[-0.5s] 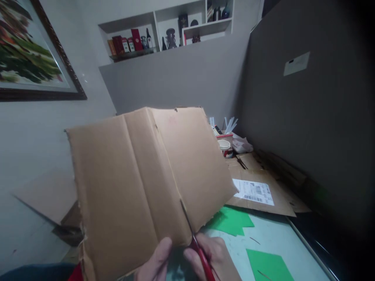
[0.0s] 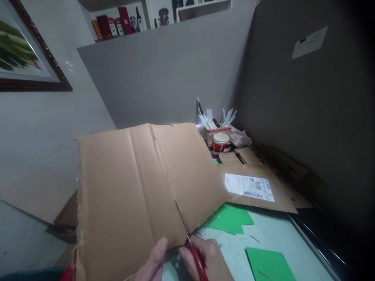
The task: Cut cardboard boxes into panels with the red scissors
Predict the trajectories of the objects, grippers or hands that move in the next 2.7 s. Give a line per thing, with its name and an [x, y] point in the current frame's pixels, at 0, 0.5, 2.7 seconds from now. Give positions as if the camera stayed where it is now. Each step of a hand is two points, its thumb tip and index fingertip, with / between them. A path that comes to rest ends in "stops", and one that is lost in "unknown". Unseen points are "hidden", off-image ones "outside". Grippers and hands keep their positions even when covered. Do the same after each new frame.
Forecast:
red scissors: [191, 246] [192, 230] [223, 201]
flattened brown cardboard box: hidden [121, 183] [191, 125]
right hand: [178, 247]/[186, 262] [176, 244]/[189, 236] [204, 190]/[208, 202]

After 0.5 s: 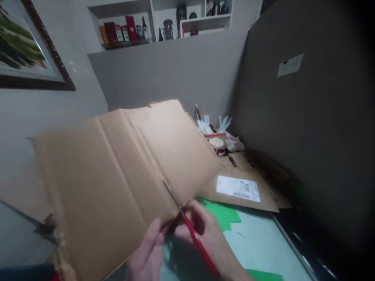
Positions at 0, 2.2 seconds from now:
red scissors: [187, 222] [215, 198]
flattened brown cardboard box: [126, 180] [189, 130]
left hand: [160, 221]/[167, 221] [179, 199]/[189, 189]
right hand: [173, 232]/[185, 228] [199, 188]/[203, 200]

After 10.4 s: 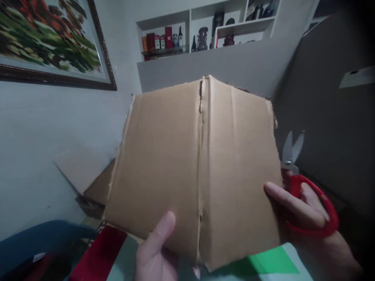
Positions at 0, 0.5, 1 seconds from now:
red scissors: hidden [311, 186] [276, 173]
flattened brown cardboard box: [196, 168] [202, 170] [174, 170]
left hand: [169, 210]/[176, 200] [183, 216]/[180, 211] unknown

